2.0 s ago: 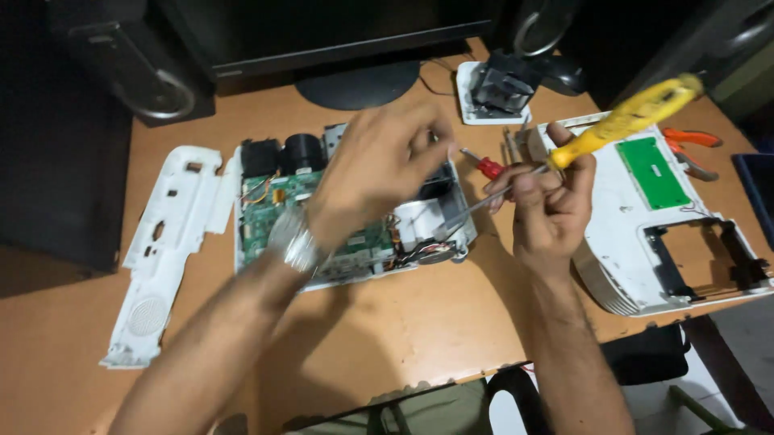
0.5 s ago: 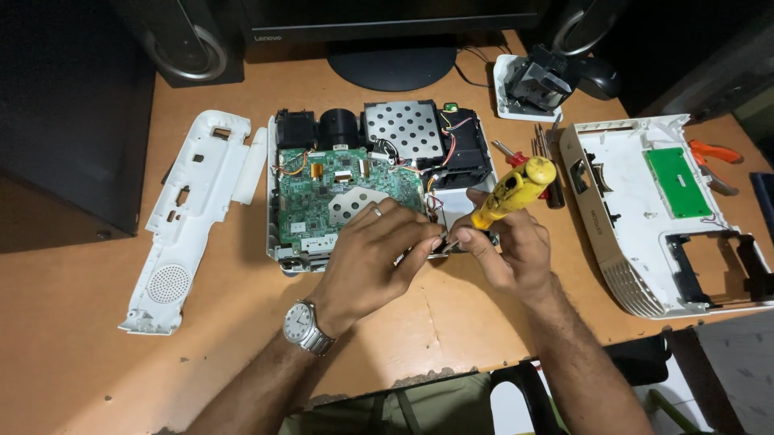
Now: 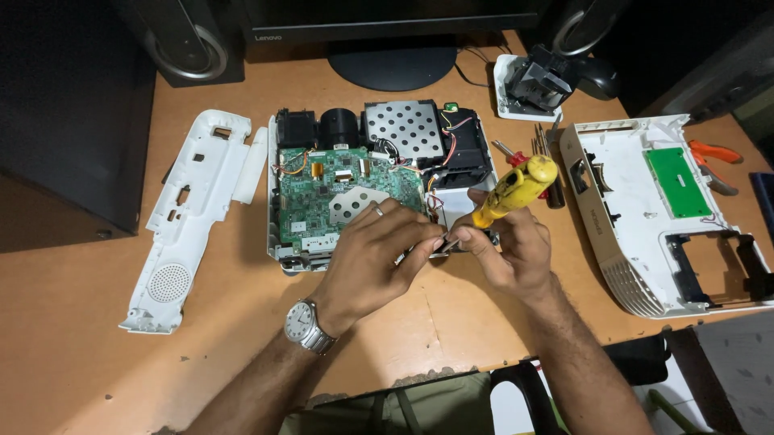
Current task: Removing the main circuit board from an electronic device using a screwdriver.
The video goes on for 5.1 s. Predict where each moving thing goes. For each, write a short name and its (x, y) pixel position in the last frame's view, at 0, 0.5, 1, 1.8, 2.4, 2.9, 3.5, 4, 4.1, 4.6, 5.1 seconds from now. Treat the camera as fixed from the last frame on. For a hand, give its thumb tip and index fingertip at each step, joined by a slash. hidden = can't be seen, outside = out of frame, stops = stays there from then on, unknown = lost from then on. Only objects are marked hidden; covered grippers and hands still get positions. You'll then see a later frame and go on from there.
yellow-handled screwdriver: (497, 204) (492, 200) (492, 196) (492, 195) (494, 199) (490, 198) (478, 198) (487, 195) (486, 196) (482, 194) (478, 197)
left hand: (435, 237)/(442, 238) (436, 238)/(441, 235) (442, 235)/(440, 229) (448, 238)/(438, 243) (446, 237)/(436, 244) (446, 237)/(435, 245) (442, 241)/(432, 249) (450, 245)/(439, 254) (444, 245)/(437, 255) (450, 245)/(447, 242) (448, 245)/(439, 247)
right hand: (468, 230)/(481, 194) (463, 225)/(480, 189) (463, 222)/(483, 193) (463, 223)/(479, 190) (464, 224)/(481, 190) (461, 224)/(478, 194) (458, 222)/(478, 197) (460, 224)/(481, 200) (459, 223)/(482, 199) (487, 220)/(543, 145) (489, 201)/(499, 147)

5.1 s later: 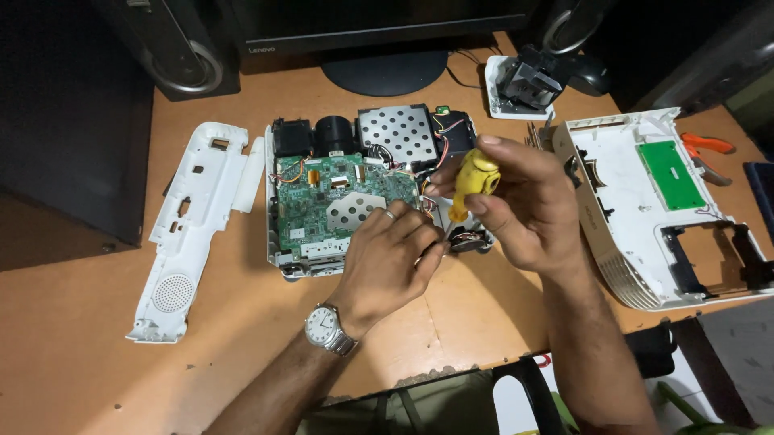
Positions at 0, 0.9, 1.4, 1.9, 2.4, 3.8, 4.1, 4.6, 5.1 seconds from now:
yellow-handled screwdriver: (466, 197) (475, 204) (479, 200) (481, 193) (486, 188) (645, 144) (726, 83) (654, 111) (660, 110)
left hand: (442, 244)/(435, 246) (451, 240)/(458, 223) (461, 236)/(446, 234) (449, 245)/(444, 241) (451, 246)/(439, 244) (451, 232)/(453, 227) (481, 156)/(473, 157) (495, 73)/(494, 79) (487, 80)/(491, 78)
right hand: (477, 200)/(483, 148) (489, 206)/(485, 169) (449, 233)/(464, 214) (457, 230)/(453, 214) (457, 228)/(451, 214) (560, 175)/(569, 154) (652, 95)/(662, 81) (603, 122)/(605, 114) (606, 123)/(603, 133)

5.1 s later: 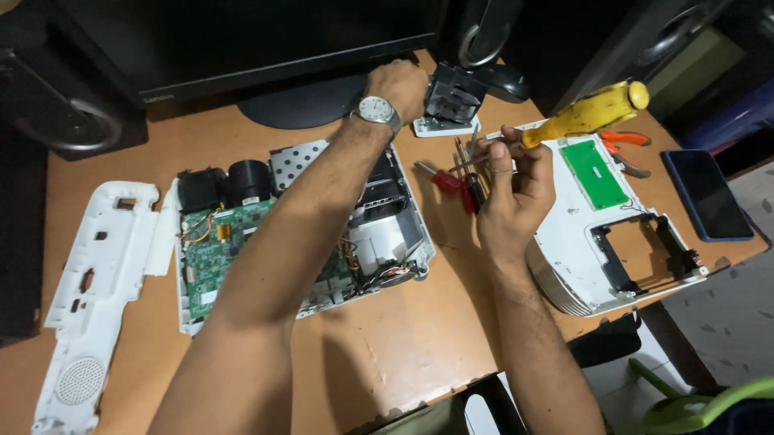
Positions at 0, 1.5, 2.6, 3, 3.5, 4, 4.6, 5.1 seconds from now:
yellow-handled screwdriver: (549, 130) (220, 306) (128, 342) (90, 344) (103, 342) (63, 367) (160, 303) (191, 286)
left hand: (409, 99)/(414, 96) (247, 335)/(252, 320) (203, 337)/(207, 327) (163, 341)/(188, 334) (170, 336)/(193, 328) (181, 343)/(193, 284) (213, 335)/(201, 271) (218, 333)/(204, 324)
right hand: (502, 146)/(503, 156) (213, 295)/(196, 209) (114, 355)/(81, 308) (41, 350)/(71, 302) (67, 361)/(51, 317) (9, 385)/(53, 333) (154, 330)/(138, 282) (179, 334)/(184, 310)

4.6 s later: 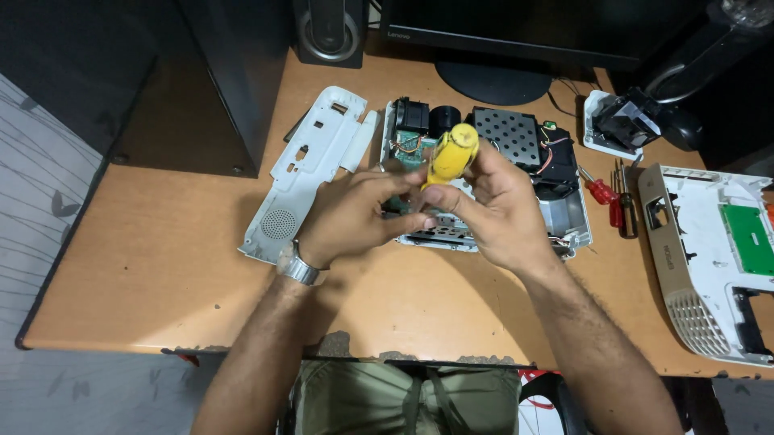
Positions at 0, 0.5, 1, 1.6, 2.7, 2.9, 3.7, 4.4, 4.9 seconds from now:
left hand: (431, 223)/(435, 172) (424, 226)/(414, 216) (423, 222)/(423, 214) (413, 220)/(417, 220) (415, 220)/(423, 218) (416, 218)/(424, 216) (419, 226)/(410, 215) (420, 224)/(416, 216) (419, 223)/(419, 211)
right hand: (428, 192)/(430, 153) (414, 210)/(421, 195) (437, 201)/(435, 164) (440, 209)/(437, 177) (438, 208)/(437, 179) (434, 210)/(435, 179) (414, 209)/(426, 177) (434, 207)/(437, 176) (428, 208)/(430, 175)

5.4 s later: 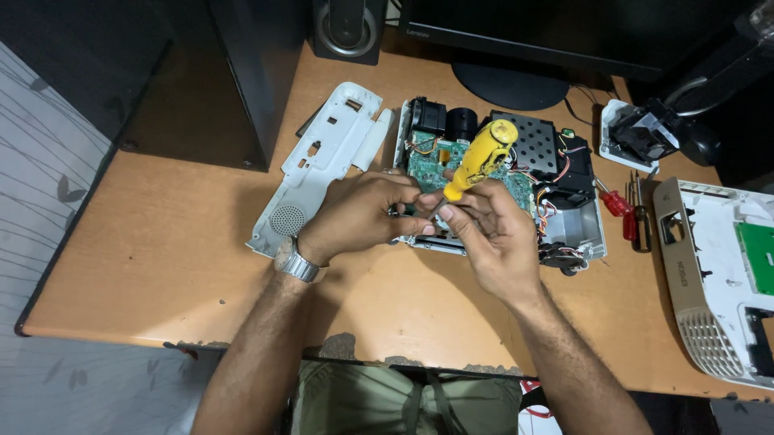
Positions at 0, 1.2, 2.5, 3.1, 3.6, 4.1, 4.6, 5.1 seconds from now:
yellow-handled screwdriver: (464, 178) (454, 186) (458, 178) (464, 177) (539, 161) outside (766, 141) (773, 142)
left hand: (430, 228)/(425, 217) (428, 228)/(423, 218) (430, 229)/(421, 218) (432, 226)/(426, 214) (442, 228)/(440, 222) (468, 205)/(469, 189) (605, 128)/(610, 135) (597, 134)/(604, 123)
right hand: (442, 212)/(445, 180) (427, 218)/(436, 182) (441, 213)/(442, 172) (444, 212)/(446, 174) (498, 195)/(514, 147) (736, 141)/(768, 122) (733, 167)/(751, 159) (746, 166)/(758, 159)

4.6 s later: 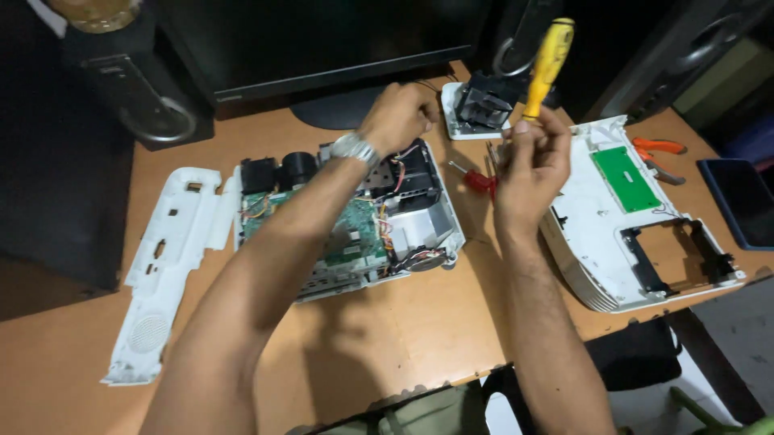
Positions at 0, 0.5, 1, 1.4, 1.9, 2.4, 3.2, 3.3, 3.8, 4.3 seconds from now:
yellow-handled screwdriver: (537, 94) (546, 91) (542, 91) (524, 96) (478, 135) (483, 154) (278, 91) (227, 98) (177, 105) (178, 111)
left hand: (429, 120)/(437, 125) (448, 118)/(451, 105) (448, 119)/(450, 110) (416, 111)/(412, 103) (274, 192)/(280, 186) (210, 187)/(229, 172) (212, 196)/(230, 175) (212, 196)/(236, 175) (219, 197)/(237, 181) (221, 195)/(237, 182)
right hand: (523, 126)/(535, 113) (534, 120)/(545, 109) (531, 118)/(539, 108) (523, 119)/(514, 128) (466, 145)/(481, 136) (463, 152)/(481, 144) (255, 111)/(282, 36) (205, 116)/(230, 65) (160, 126)/(179, 86) (160, 135)/(180, 99)

